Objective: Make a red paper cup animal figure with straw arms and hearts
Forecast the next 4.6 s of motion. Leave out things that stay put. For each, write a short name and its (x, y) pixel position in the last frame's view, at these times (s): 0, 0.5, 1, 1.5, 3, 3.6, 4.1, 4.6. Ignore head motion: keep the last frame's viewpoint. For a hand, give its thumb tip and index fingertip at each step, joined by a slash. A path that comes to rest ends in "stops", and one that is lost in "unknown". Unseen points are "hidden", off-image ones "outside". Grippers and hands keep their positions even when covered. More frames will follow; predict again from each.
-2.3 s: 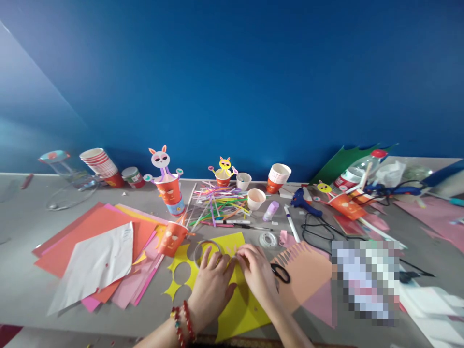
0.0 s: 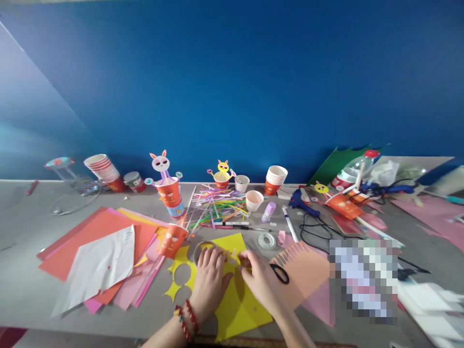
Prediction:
left hand: (227, 270)/(229, 258) (232, 261)/(231, 267) (233, 266)/(234, 273) (232, 263)/(228, 268) (229, 262)/(227, 272) (226, 267)/(231, 273) (226, 269)/(233, 278) (227, 271)/(233, 279)
right hand: (245, 267)/(239, 262) (242, 261)/(242, 258) (239, 261)/(243, 273) (242, 258)/(241, 268) (246, 262)/(243, 258) (241, 263)/(233, 261) stops

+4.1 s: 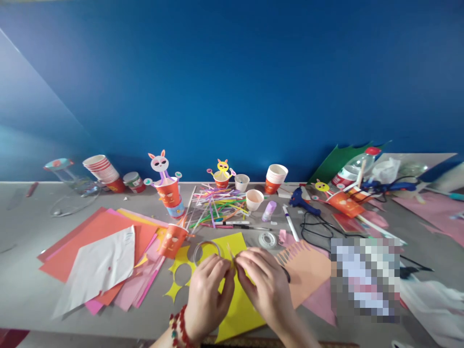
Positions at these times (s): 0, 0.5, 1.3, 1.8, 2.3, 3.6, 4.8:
left hand: (227, 270)/(233, 279) (228, 271)/(233, 280) (228, 268)/(231, 277) (228, 268)/(229, 278) (228, 268)/(230, 278) (228, 269)/(231, 280) (218, 262)/(220, 269)
right hand: (241, 263)/(232, 262) (241, 264)/(233, 264) (245, 263)/(238, 266) (241, 262)/(236, 267) (244, 263)/(236, 265) (241, 265)/(234, 265) (266, 258)/(264, 266)

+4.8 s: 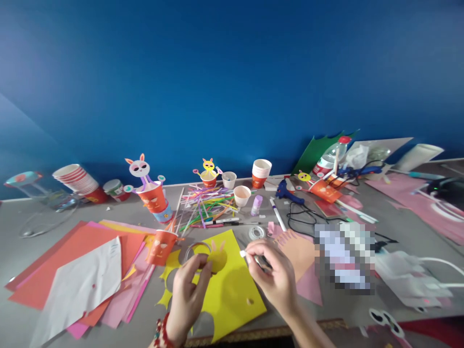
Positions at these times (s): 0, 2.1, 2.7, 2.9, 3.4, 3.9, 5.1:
yellow paper bunny head: (217, 258) (225, 260) (230, 265) (231, 270) (230, 283) (223, 284) (229, 286)
red paper cup with orange straws: (162, 247) hidden (203, 270) (216, 282) (224, 309) (219, 309) (222, 317)
small white tape backing strip: (243, 253) hidden hidden hidden (242, 243) stops
right hand: (253, 252)/(251, 260) (233, 261)/(234, 262) (236, 262)/(240, 265) (238, 267)/(239, 267) (238, 278)/(244, 279) (233, 276)/(238, 280) (245, 284)/(238, 289)

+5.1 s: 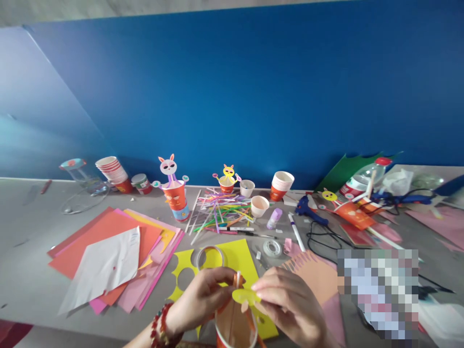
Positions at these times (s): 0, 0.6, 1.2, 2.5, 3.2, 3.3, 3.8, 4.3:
yellow paper bunny head: (246, 296) (240, 282) (245, 290) (245, 295) (247, 303) (244, 299) (242, 292) (241, 289)
left hand: (239, 285)/(243, 289) (238, 284)/(246, 280) (236, 284)/(243, 283) (238, 288)/(243, 288) (236, 299)/(244, 295) (235, 299)/(243, 295) (234, 294)/(243, 288) (238, 298)/(244, 288)
right hand: (262, 298)/(256, 301) (250, 277)/(253, 287) (256, 284)/(257, 289) (257, 292)/(257, 292) (257, 301)/(257, 305) (255, 296)/(256, 298) (249, 290)/(251, 290) (248, 289)/(252, 291)

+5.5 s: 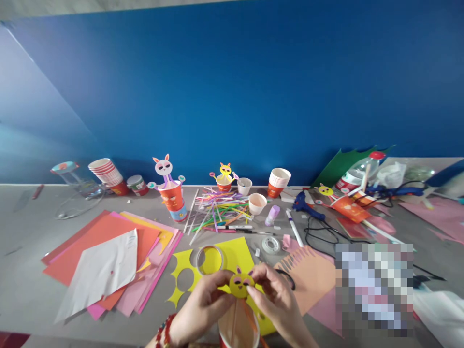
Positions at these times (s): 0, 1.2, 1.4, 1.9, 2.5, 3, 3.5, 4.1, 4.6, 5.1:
yellow paper bunny head: (241, 284) (241, 284) (241, 283) (241, 281) (242, 287) (256, 335) (246, 295) (243, 278) stops
red paper cup with orange straws: (239, 327) (239, 324) (240, 325) (239, 326) (242, 331) (245, 347) (242, 337) (241, 328) (242, 324) (240, 324)
left hand: (240, 294)/(244, 289) (240, 292)/(243, 287) (241, 289)/(242, 287) (241, 287)/(243, 292) (238, 293)/(243, 296) (250, 345)/(267, 323) (242, 299)/(247, 303) (243, 283)/(240, 295) (246, 282)/(242, 292) (243, 282)/(236, 290)
right hand: (249, 284)/(250, 286) (249, 282)/(250, 284) (249, 283)/(249, 286) (249, 285)/(248, 288) (253, 290)/(252, 294) (263, 331)/(260, 343) (252, 297)/(254, 307) (247, 281)/(254, 293) (246, 279)/(250, 285) (243, 279)/(247, 285)

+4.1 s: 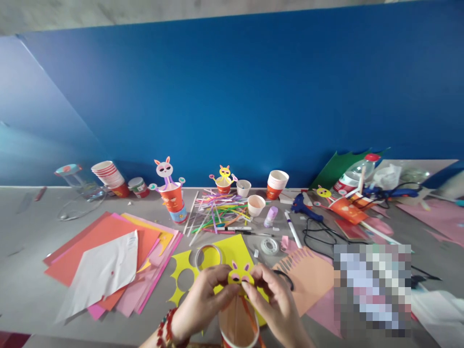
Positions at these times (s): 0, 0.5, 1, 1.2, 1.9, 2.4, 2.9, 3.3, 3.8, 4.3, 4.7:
yellow paper bunny head: (241, 276) (242, 275) (241, 276) (240, 276) (238, 273) (238, 271) (239, 271) (253, 262) (257, 262) (256, 261) (254, 255)
red paper cup with orange straws: (239, 326) (240, 322) (238, 322) (237, 321) (234, 320) (235, 318) (235, 317) (238, 306) (238, 304) (239, 304) (238, 300)
left hand: (241, 282)/(238, 294) (244, 280)/(240, 291) (241, 281)/(234, 289) (239, 279)/(235, 285) (234, 273)/(229, 286) (233, 269)/(228, 283) (234, 269)/(228, 284) (206, 256)/(220, 252) (234, 323)/(238, 270) (235, 324)/(240, 272) (233, 319)/(238, 268)
right hand: (245, 280)/(252, 291) (244, 278)/(248, 284) (241, 278)/(245, 284) (241, 277)/(245, 283) (239, 274)/(242, 280) (239, 269)/(243, 278) (239, 272)/(242, 277) (253, 262)/(254, 265) (248, 261)/(249, 261) (247, 257)/(249, 269) (243, 257)/(244, 262)

